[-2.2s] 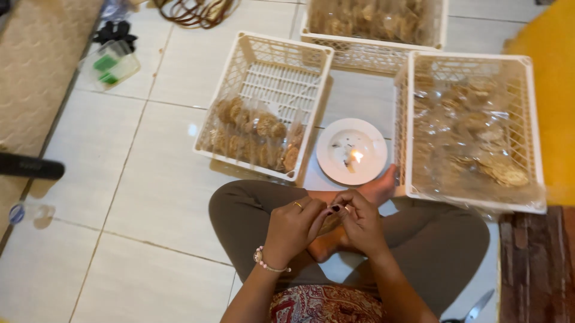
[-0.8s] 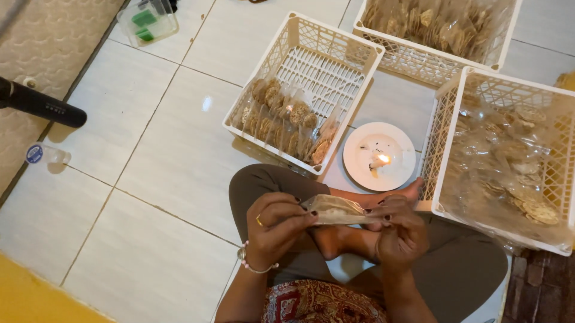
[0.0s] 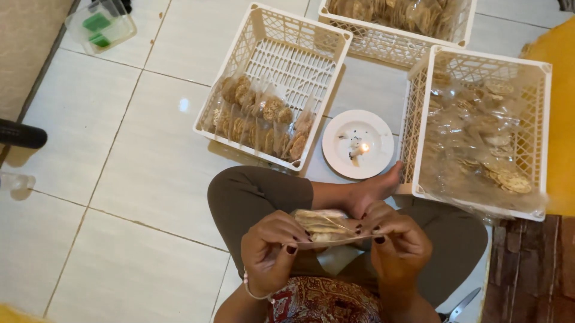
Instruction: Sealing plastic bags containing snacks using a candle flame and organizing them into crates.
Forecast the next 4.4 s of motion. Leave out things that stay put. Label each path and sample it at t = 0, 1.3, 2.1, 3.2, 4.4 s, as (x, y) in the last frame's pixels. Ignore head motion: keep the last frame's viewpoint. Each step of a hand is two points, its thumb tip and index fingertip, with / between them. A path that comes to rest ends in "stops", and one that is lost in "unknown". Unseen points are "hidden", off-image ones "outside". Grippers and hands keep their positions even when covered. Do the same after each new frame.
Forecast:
clear plastic bag of round crackers: (325, 227) (352, 237) (310, 165) (283, 104) (290, 105)
left hand: (292, 242)/(294, 242) (307, 259)/(307, 265) (302, 174)/(302, 172) (268, 105)/(258, 106) (291, 107)/(276, 107)
right hand: (379, 235)/(376, 231) (404, 238)/(415, 243) (352, 190)/(366, 165) (307, 99)/(304, 89) (417, 163)/(411, 148)

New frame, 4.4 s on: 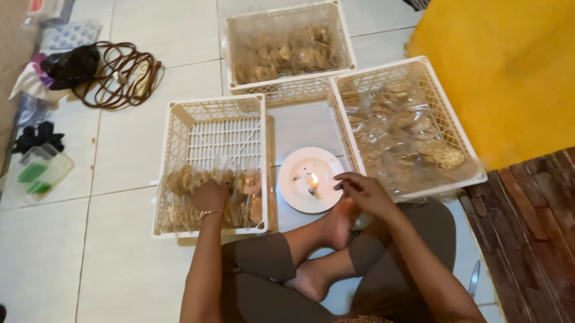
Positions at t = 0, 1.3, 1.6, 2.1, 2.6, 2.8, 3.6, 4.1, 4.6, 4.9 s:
clear plastic bag of round crackers: (225, 182) (214, 189) stops
clear plastic bag of round crackers: hidden hidden (393, 154) (370, 207) (327, 232) (324, 242) (322, 278) (337, 294) (323, 244) (322, 228)
left hand: (226, 184)/(214, 189) (277, 243)/(278, 234) (278, 248)/(274, 234) (343, 244)/(319, 209) (308, 234)/(303, 238) (300, 237)/(302, 240) (288, 295)/(288, 286) (307, 311)/(301, 297) (289, 216)/(292, 216) (294, 200)/(296, 201)
right hand: (345, 186)/(335, 176) (408, 172)/(398, 161) (399, 155)/(397, 142) (390, 195)/(390, 197) (354, 222)/(357, 198) (341, 220)/(331, 214) (370, 283)/(359, 274) (387, 288)/(390, 278) (340, 208)/(338, 203) (341, 200)/(340, 194)

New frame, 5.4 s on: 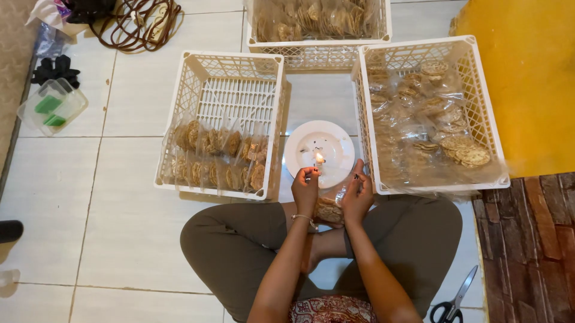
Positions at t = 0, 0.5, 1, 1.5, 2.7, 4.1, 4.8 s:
clear plastic bag of round crackers: (330, 205) (330, 203) (331, 202) (329, 201) (324, 202) (344, 218) (340, 227)
left hand: (316, 171)/(316, 170) (315, 166)/(317, 168) (317, 165)/(318, 166) (313, 165)/(314, 164) (297, 170)/(299, 169) (263, 204)/(244, 189) (293, 223)/(291, 182)
right hand: (358, 179)/(359, 174) (360, 178)/(361, 174) (361, 176)/(361, 173) (358, 172)/(358, 169) (346, 173)/(343, 171) (374, 201)/(368, 200) (371, 206)/(365, 205)

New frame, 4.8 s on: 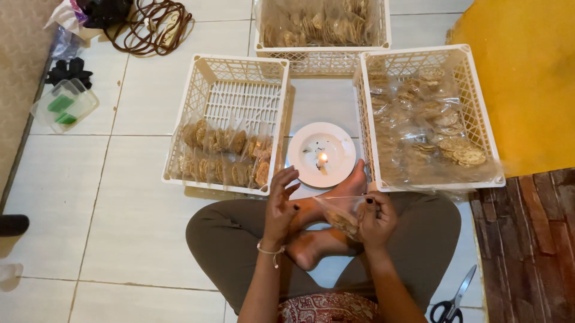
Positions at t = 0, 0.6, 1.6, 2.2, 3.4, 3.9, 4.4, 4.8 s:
clear plastic bag of round crackers: (342, 216) (328, 211) (321, 202) (323, 198) (323, 214) (325, 218) (324, 222) (325, 209)
left hand: (299, 207)/(296, 172) (320, 196)/(319, 194) (300, 177)/(304, 176) (300, 166)/(305, 166) (318, 202)/(310, 194) (323, 219)/(315, 191) (303, 207)/(306, 208) (303, 204)/(307, 202)
right hand: (372, 196)/(366, 196) (347, 190)/(345, 189) (343, 162)/(339, 164) (343, 159)/(341, 160) (347, 194)/(343, 195) (351, 205)/(346, 208) (358, 203)/(352, 205) (361, 199)/(355, 199)

